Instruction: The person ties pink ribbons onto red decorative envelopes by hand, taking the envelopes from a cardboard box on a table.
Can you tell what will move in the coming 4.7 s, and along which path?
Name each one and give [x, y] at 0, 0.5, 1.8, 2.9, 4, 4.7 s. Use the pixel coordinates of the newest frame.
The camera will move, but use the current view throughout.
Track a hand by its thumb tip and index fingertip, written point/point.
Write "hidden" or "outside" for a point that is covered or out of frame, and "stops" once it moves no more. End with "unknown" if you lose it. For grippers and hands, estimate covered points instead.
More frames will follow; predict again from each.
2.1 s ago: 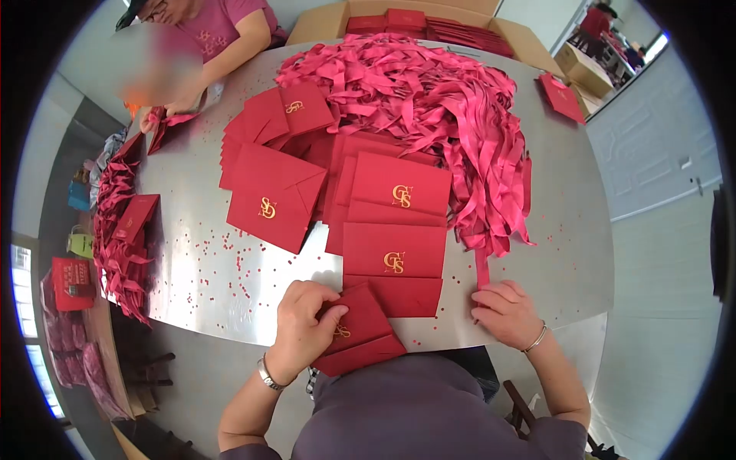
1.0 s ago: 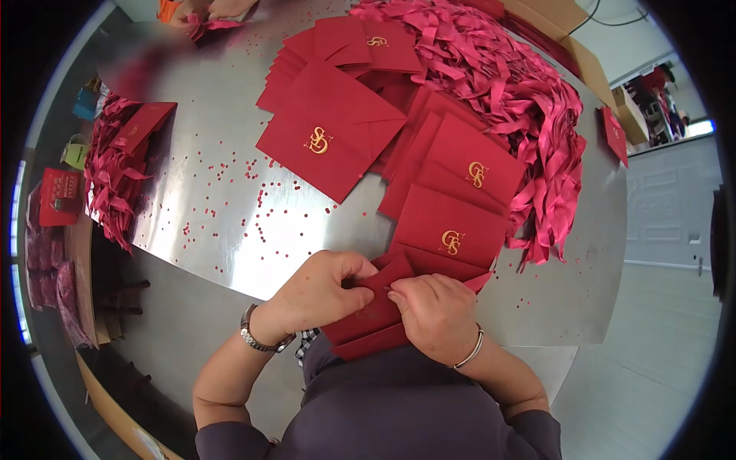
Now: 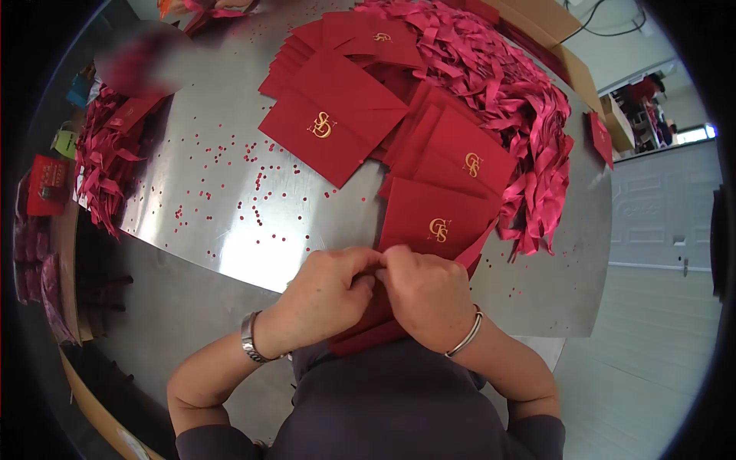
red paper gift envelope with gold logo: [375, 313] [361, 313] [369, 305] [372, 291] [377, 288] [369, 289]
pink satin ribbon: [471, 255] [474, 253] [420, 281] [380, 229] [374, 229] [369, 228]
left hand: [369, 276]/[379, 264] [375, 261]/[387, 263] [330, 283]/[335, 273] [352, 280]/[351, 275] [343, 282]/[348, 277] [340, 282]/[341, 272]
right hand: [391, 274]/[396, 266] [374, 285]/[397, 265] [509, 379]/[500, 345] [367, 282]/[382, 288] [366, 292]/[379, 292] [357, 280]/[374, 291]

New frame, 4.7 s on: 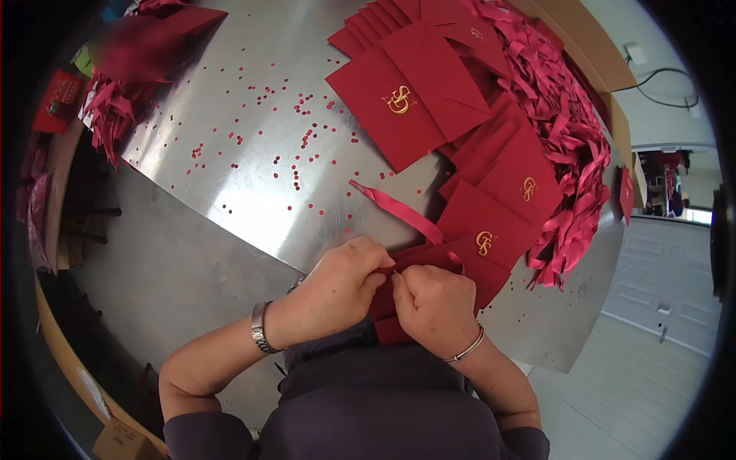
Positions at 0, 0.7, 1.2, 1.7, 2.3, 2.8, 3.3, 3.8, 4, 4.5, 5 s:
red paper gift envelope with gold logo: [408, 290] [412, 288] [416, 289] [410, 290] [412, 287] [407, 290] [402, 287] [400, 287] [401, 284] [407, 283] [424, 285]
pink satin ribbon: [423, 225] [417, 225] [425, 224] [422, 223] [422, 223] [419, 223] [410, 221] [408, 220] [405, 217] [410, 222] [422, 239]
left hand: [378, 275]/[383, 265] [373, 280]/[375, 272] [377, 273]/[384, 267] [377, 278]/[382, 269] [376, 284]/[394, 270] [376, 269]/[378, 267] [368, 276]/[377, 276] [369, 276]/[374, 264] [367, 280]/[375, 264] [371, 287]/[383, 274] [384, 289]/[382, 289]
right hand: [398, 278]/[412, 293] [390, 282]/[405, 293] [409, 302]/[415, 302] [401, 288]/[419, 297] [404, 291]/[414, 298] [396, 289]/[415, 299] [390, 285]/[409, 296] [387, 280]/[402, 292] [388, 281]/[402, 290] [393, 285]/[403, 293] [385, 300]/[403, 299]

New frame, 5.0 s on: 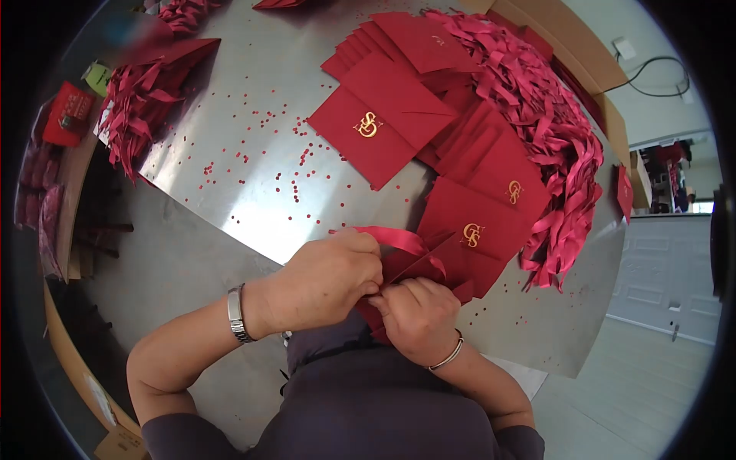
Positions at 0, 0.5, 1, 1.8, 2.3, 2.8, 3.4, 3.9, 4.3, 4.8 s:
red paper gift envelope with gold logo: [408, 283] [403, 275] [397, 275] [448, 287] [438, 290] [441, 306] [442, 301] [418, 303] [401, 305] [386, 302]
pink satin ribbon: [405, 240] [411, 235] [369, 216] [396, 218] [415, 220] [433, 211] [428, 223] [406, 219] [393, 220] [376, 220]
pink satin ribbon: hidden hidden hidden [533, 260] [592, 293] [560, 307] [544, 336] [547, 343] [511, 340] [493, 339]
left hand: [371, 286]/[369, 286] [350, 260]/[352, 255] [294, 179]/[294, 173] [433, 234]/[441, 228] [360, 258]/[384, 259] [426, 279]/[444, 263] [414, 276]/[440, 260] [409, 270]/[414, 252] [400, 279]/[403, 267] [390, 273]/[397, 262]
right hand: [374, 298]/[390, 297] [403, 325]/[419, 301] [400, 320]/[425, 274] [529, 276]/[538, 267] [590, 330]/[594, 328] [548, 296]/[562, 284] [520, 333]/[522, 323] [477, 332]/[489, 321] [436, 304]/[440, 294] [406, 276]/[415, 277]

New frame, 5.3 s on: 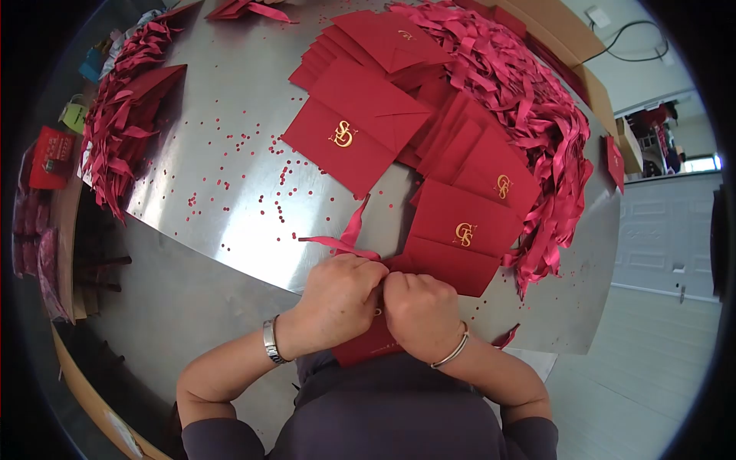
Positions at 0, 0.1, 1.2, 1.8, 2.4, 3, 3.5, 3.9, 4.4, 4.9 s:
red paper gift envelope with gold logo: [374, 320] [373, 320] [365, 320] [365, 317] [367, 305] [387, 307] [365, 306] [359, 301] [353, 302] [359, 303]
pink satin ribbon: [348, 239] [347, 240] [351, 230] [345, 235] [353, 233] [351, 244] [345, 244] [338, 243] [325, 247] [326, 249]
pink satin ribbon: [501, 339] [501, 338] [492, 343] [357, 253] [396, 286] [411, 290] [371, 252] [361, 248] stops
left hand: [373, 287]/[380, 278] [371, 289]/[379, 278] [377, 285]/[383, 281] [301, 260]/[305, 240] [326, 285]/[318, 278] [339, 288]/[337, 282] [332, 290]/[333, 285] [328, 291]/[330, 284] [318, 298]/[324, 287] [327, 305]/[334, 291]
right hand: [390, 290]/[398, 293] [389, 287]/[398, 289] [378, 300]/[397, 276] [384, 303]/[387, 257] [476, 386]/[464, 363] [481, 377]/[478, 365] [358, 304]/[359, 293] [345, 298]/[352, 294] [340, 296]/[348, 293] [349, 299]/[353, 297]

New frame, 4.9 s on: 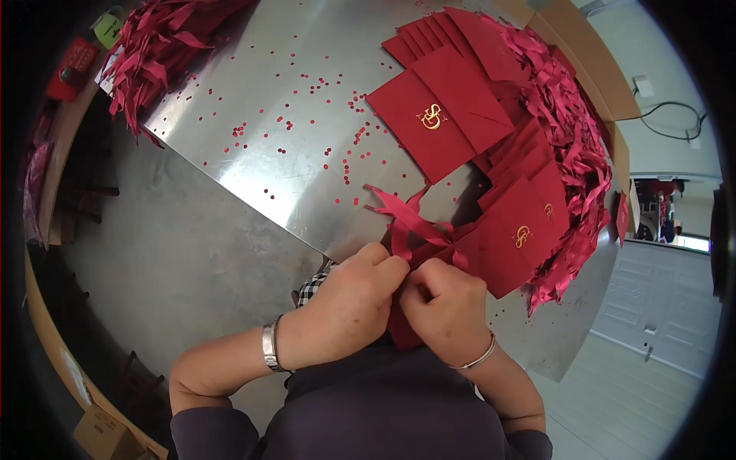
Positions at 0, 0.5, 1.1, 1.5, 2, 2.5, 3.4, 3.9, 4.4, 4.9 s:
red paper gift envelope with gold logo: [423, 287] [447, 282] [475, 282] [478, 273] [463, 270] [474, 271] [464, 269] [460, 269] [457, 274] [469, 296]
pink satin ribbon: [403, 224] [419, 218] [460, 215] [459, 213] [439, 205] [450, 199] [445, 199] [443, 200] [436, 208] [450, 235]
pink satin ribbon: [431, 232] [454, 233] [487, 243] [509, 254] [487, 254] [493, 247] [469, 253] [475, 247] [452, 250] [468, 279]
left hand: [387, 284]/[402, 270] [388, 281]/[411, 264] [412, 281]/[415, 274] [411, 271]/[409, 264] [392, 237]/[393, 232] [454, 280]/[465, 244] [415, 224]/[420, 215] [392, 239]/[407, 221] [360, 197]/[365, 189] [378, 295]/[367, 290]
right hand: [410, 281]/[415, 281] [402, 276]/[417, 263] [404, 283]/[425, 276] [413, 307]/[427, 269] [432, 317]/[487, 261] [436, 317]/[467, 264] unknown

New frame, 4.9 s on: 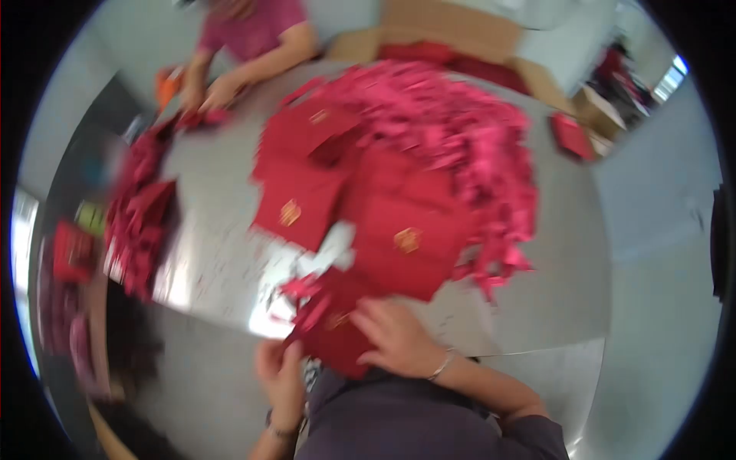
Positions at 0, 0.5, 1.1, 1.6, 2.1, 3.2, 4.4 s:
red paper gift envelope with gold logo: [339, 322] [521, 190] [568, 144] [573, 141] stops
pink satin ribbon: [299, 289] [474, 137] [559, 116] [551, 113] stops
pink satin ribbon: [313, 312] [549, 155] [575, 124] [569, 124] stops
red paper gift envelope with gold logo: [405, 244] [405, 244] [405, 244] [405, 260] [389, 301] [402, 320] [392, 316]
pink satin ribbon: hidden hidden hidden hidden [480, 261] [504, 246] [479, 275]
left hand: [295, 344]/[288, 343] [349, 303]/[343, 275] [385, 281]/[372, 263] [385, 250]/[382, 209] [359, 281]/[352, 269] [391, 296]/[391, 289] [384, 296]/[384, 286]
right hand: [362, 358]/[358, 312] [576, 211]/[574, 204] [579, 160]/[590, 164] [544, 226]/[544, 204] [489, 278]/[488, 272] [505, 251]/[508, 249] [448, 293]/[447, 290]

